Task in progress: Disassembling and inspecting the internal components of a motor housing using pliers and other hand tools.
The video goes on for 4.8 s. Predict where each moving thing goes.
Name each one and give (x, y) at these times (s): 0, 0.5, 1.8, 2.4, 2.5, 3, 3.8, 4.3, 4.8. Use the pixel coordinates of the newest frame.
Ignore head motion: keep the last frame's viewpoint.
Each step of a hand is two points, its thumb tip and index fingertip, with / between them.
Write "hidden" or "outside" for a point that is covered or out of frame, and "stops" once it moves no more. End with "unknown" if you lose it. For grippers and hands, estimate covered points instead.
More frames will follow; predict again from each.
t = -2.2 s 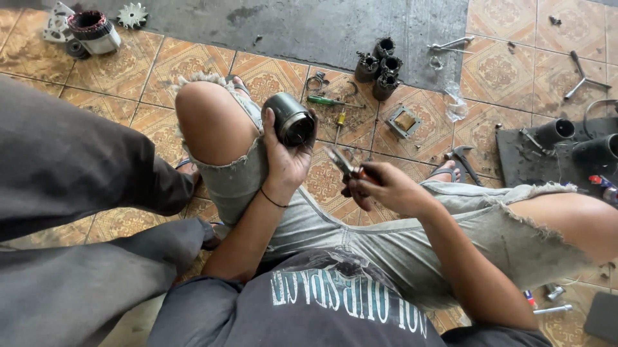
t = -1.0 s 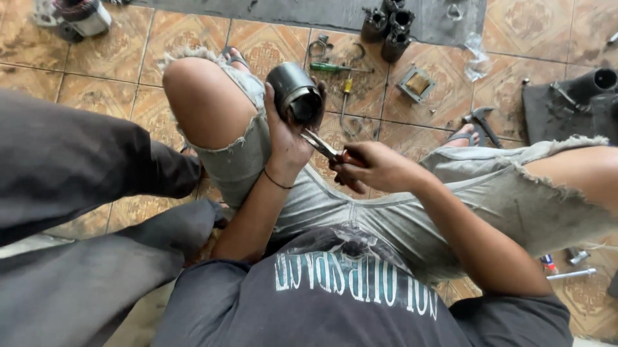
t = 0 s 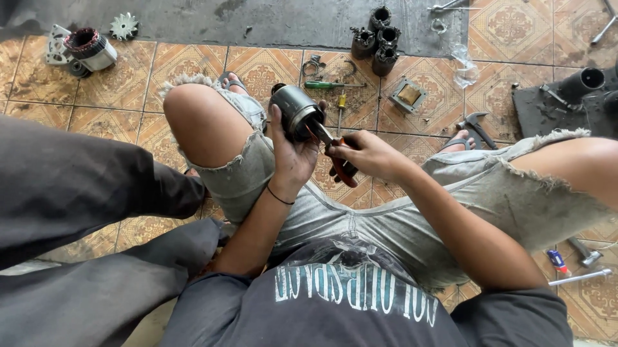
red-handled needle-nose pliers: (335, 150) (335, 145) (331, 155) (329, 155) (328, 161) (331, 152) (338, 148) (349, 166) (356, 161)
left hand: (272, 104)/(303, 105) (277, 102)/(305, 106) (271, 97)/(302, 99) (268, 103)/(295, 105) (266, 104)/(293, 107) (278, 100)/(308, 106) (285, 93)/(311, 98) (263, 103)/(300, 94) (262, 105)/(307, 98)
right hand: (333, 151)/(336, 163) (332, 144)/(332, 157) (326, 159)/(336, 175) (331, 156)/(334, 171) (332, 159)/(333, 173) (334, 142)/(333, 153) (331, 133)/(339, 146) (352, 177)/(359, 183) (363, 175)/(373, 183)

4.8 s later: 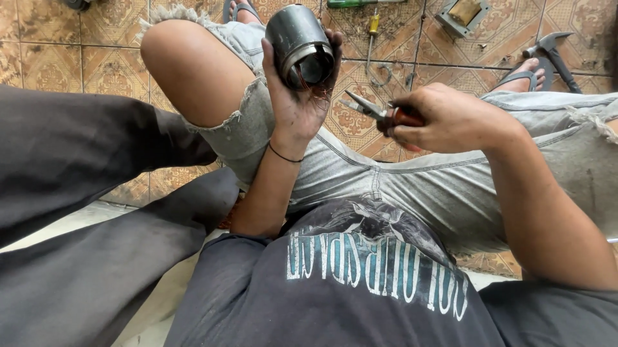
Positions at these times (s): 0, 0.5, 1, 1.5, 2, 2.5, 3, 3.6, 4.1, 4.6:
black cylindrical motor housing: (300, 46) (301, 46) (313, 53) (318, 58) (323, 64) (326, 64) (325, 65) (327, 66) (329, 67) (331, 63)
red-handled needle-nose pliers: (385, 116) (357, 121) (366, 141) (366, 137) (366, 133) stops
left hand: (265, 45)/(324, 30) (265, 38)/(310, 27) (280, 38)/(319, 33) (287, 40)/(325, 34) (307, 55)/(326, 29) (311, 54)/(327, 31) (313, 54)/(328, 34) (315, 55)/(330, 33) (318, 55)/(330, 36) (320, 51)/(330, 36)
right hand: (393, 132)/(405, 143) (366, 125)/(363, 135) (365, 140)/(384, 165) (368, 134)/(384, 157) (366, 136)/(374, 141) (365, 141)/(381, 145) (365, 144)/(378, 144) stops

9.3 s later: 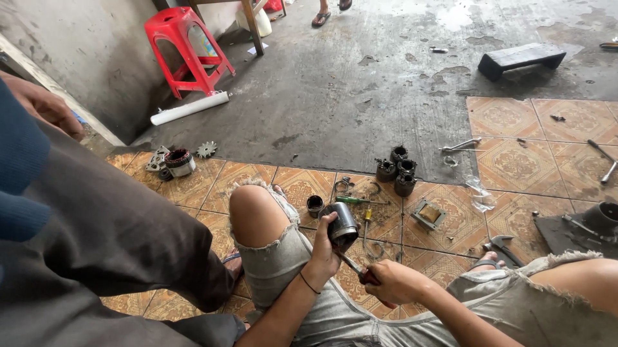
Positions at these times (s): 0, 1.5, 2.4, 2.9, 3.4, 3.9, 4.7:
black cylindrical motor housing: (340, 225) (339, 221) (340, 220) (326, 216) (343, 226) (364, 244) (366, 247)
red-handled needle-nose pliers: (364, 275) (359, 279) (358, 280) (363, 280) (411, 238) (420, 246) (432, 218)
left hand: (335, 214)/(341, 214) (334, 209)/(339, 209) (338, 206)/(339, 207) (322, 201)/(326, 203) (363, 247)/(336, 209) (380, 265)/(363, 224) (378, 271)/(368, 227)
right hand: (366, 287)/(377, 293) (360, 296)/(371, 292) (361, 300)/(369, 296) (370, 295)/(375, 293) (415, 257)/(424, 255) (421, 260)/(426, 259) (427, 225)/(436, 235)

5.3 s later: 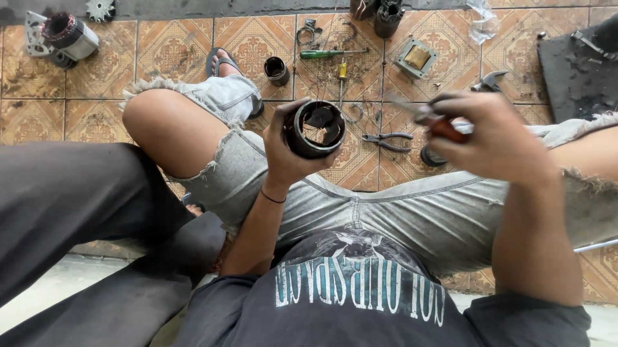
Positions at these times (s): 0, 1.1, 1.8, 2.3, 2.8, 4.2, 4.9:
black cylindrical motor housing: (314, 129) (337, 133) (339, 144) (306, 136) (269, 108) (318, 125) (318, 151)
red-handled needle-nose pliers: (432, 120) (367, 121) (454, 46) (610, 57) hidden (367, 109) (372, 154)
left hand: (338, 147)/(307, 104) (351, 156)/(332, 111) (354, 174)/(343, 120) (326, 165)/(302, 109) (304, 122)/(255, 91) (341, 153)/(316, 104) (332, 190)/(324, 118)
right hand: (431, 142)/(422, 130) (369, 144)/(380, 137) (431, 57)/(444, 72) (594, 56)/(580, 77) unknown

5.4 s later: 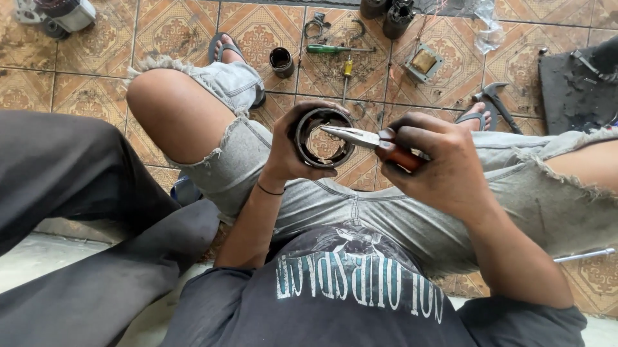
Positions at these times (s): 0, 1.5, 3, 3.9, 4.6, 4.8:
black cylindrical motor housing: (323, 138) (323, 133) (309, 91) (285, 86) stops
red-handled needle-nose pliers: (380, 145) (398, 162) (331, 139) (335, 160) (350, 153) (343, 152)
left hand: (338, 178)/(328, 106) (345, 161)/(318, 105) (272, 74)/(325, 78) (254, 74)/(293, 68) (247, 79)/(294, 72) (248, 80)/(294, 71)
right hand: (385, 150)/(404, 165) (412, 183)/(423, 173) (338, 126)/(334, 136) (331, 162)/(348, 182) (361, 153)/(367, 167) (349, 154)/(353, 168)

